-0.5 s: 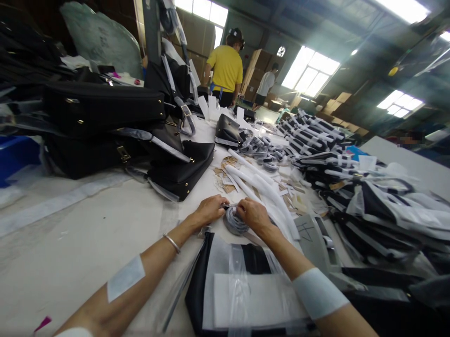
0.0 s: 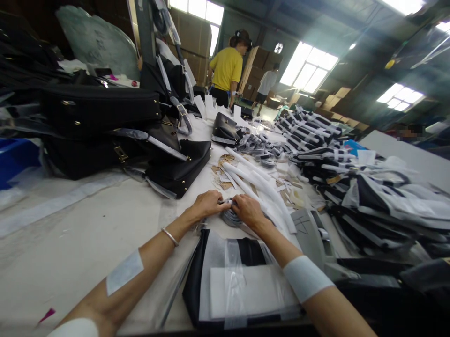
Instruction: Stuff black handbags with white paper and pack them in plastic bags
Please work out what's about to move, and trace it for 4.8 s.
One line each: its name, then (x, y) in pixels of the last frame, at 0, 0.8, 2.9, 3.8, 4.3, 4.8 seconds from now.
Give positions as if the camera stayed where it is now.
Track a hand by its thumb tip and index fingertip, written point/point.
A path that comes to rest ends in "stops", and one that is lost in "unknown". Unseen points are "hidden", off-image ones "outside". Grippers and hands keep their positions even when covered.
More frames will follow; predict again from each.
coiled strap in plastic wrap: (231, 215) (236, 209) (231, 204) (228, 215) stops
left hand: (229, 204)/(222, 203) (228, 202)/(230, 197) (225, 191)/(224, 197) (227, 192)/(223, 194) (225, 189)/(224, 193) (230, 191)/(229, 196)
right hand: (233, 206)/(233, 203) (258, 227)/(257, 226) (226, 207)/(232, 205) (226, 202)/(223, 203) (225, 200)/(224, 199) (223, 200)/(228, 200)

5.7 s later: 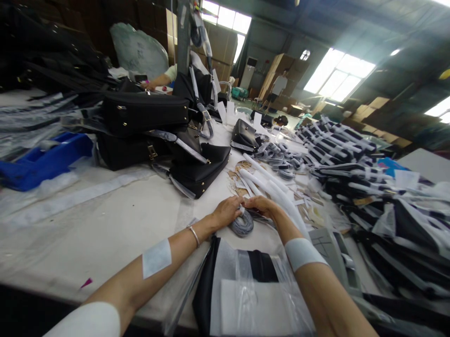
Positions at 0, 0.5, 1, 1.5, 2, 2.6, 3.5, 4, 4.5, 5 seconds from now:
left hand: (239, 213)/(245, 206) (240, 213)/(244, 209) (241, 213)/(241, 208) (240, 211)/(238, 208) (239, 211)/(240, 207) (240, 212)/(240, 204) (241, 214)/(241, 209) (241, 214)/(241, 209) (245, 206)/(247, 206) (258, 219)/(249, 208)
right hand: (241, 204)/(249, 206) (244, 201)/(252, 201) (243, 204)/(246, 208) (242, 208)/(239, 208) (239, 216)/(238, 216) (241, 210)/(248, 213) unknown

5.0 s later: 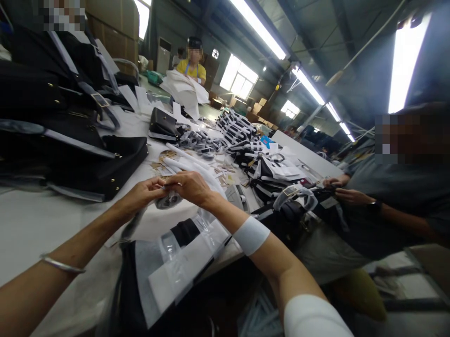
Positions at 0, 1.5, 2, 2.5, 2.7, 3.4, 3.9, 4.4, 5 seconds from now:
coiled strap in plastic wrap: (168, 198) (163, 207) (171, 209) (159, 206) (167, 205) (170, 201) (161, 200) stops
left hand: (172, 192)/(167, 187) (164, 192)/(159, 191) (162, 198)/(160, 193) (163, 194)/(160, 190) (160, 195)/(160, 189) (163, 194)/(160, 189) (158, 192)/(156, 190) stops
right hand: (167, 186)/(163, 186) (160, 187)/(162, 187) (162, 189)/(159, 191) (162, 192)/(159, 192) (161, 198)/(156, 198) (188, 190)/(186, 184) (258, 209)/(257, 211) (251, 206)/(251, 207) (258, 223)/(259, 225)

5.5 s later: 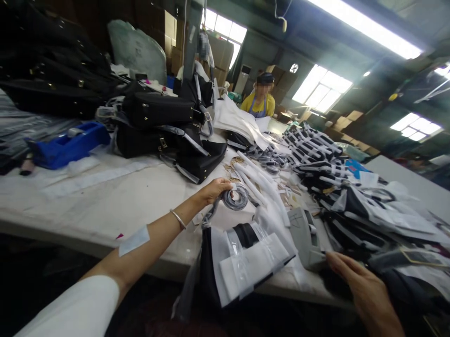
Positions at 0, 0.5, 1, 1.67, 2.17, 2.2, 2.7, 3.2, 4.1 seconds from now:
black handbag wrapped in white sheet and tape: (243, 257) (243, 257) (243, 257) (243, 257) (243, 257) (243, 257) (239, 251) (246, 253) (271, 265)
left hand: (235, 186)/(230, 185) (236, 188)/(231, 184) (235, 188)/(232, 183) (235, 193)/(237, 188) (231, 192)/(227, 183) (229, 192)/(224, 183) (217, 205)/(211, 203) (222, 215)/(214, 209) (237, 222)/(228, 210)
right hand: (317, 247)/(317, 247) (234, 190)/(242, 186) (232, 186)/(242, 193) (237, 190)/(230, 182) (244, 197)/(242, 182) (247, 197)/(246, 180) (272, 272)/(264, 279) (270, 259)/(263, 269) (290, 273)/(279, 266)

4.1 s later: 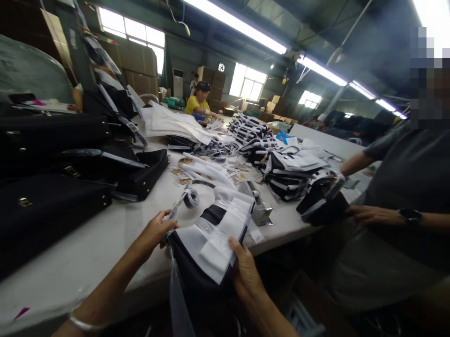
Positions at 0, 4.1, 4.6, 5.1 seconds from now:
black handbag with gold clasp and wrapped handle: (49, 220) (1, 233) outside outside
left hand: (180, 219)/(175, 212) outside unknown

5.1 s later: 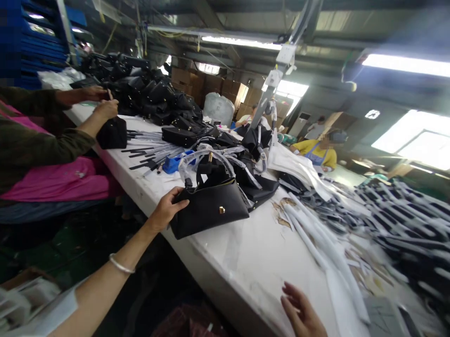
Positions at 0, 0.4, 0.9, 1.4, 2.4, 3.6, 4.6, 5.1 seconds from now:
black handbag with gold clasp and wrapped handle: (210, 206) (268, 249) (280, 264) (285, 268) (296, 269) (289, 267) (274, 256) (266, 239)
left hand: (191, 201)/(189, 195) (243, 237)/(242, 224) (252, 243)/(258, 222) (273, 260)/(284, 248) (284, 274)/(297, 221) (265, 250)/(269, 250) (261, 265)/(256, 270) (251, 252)/(260, 236)

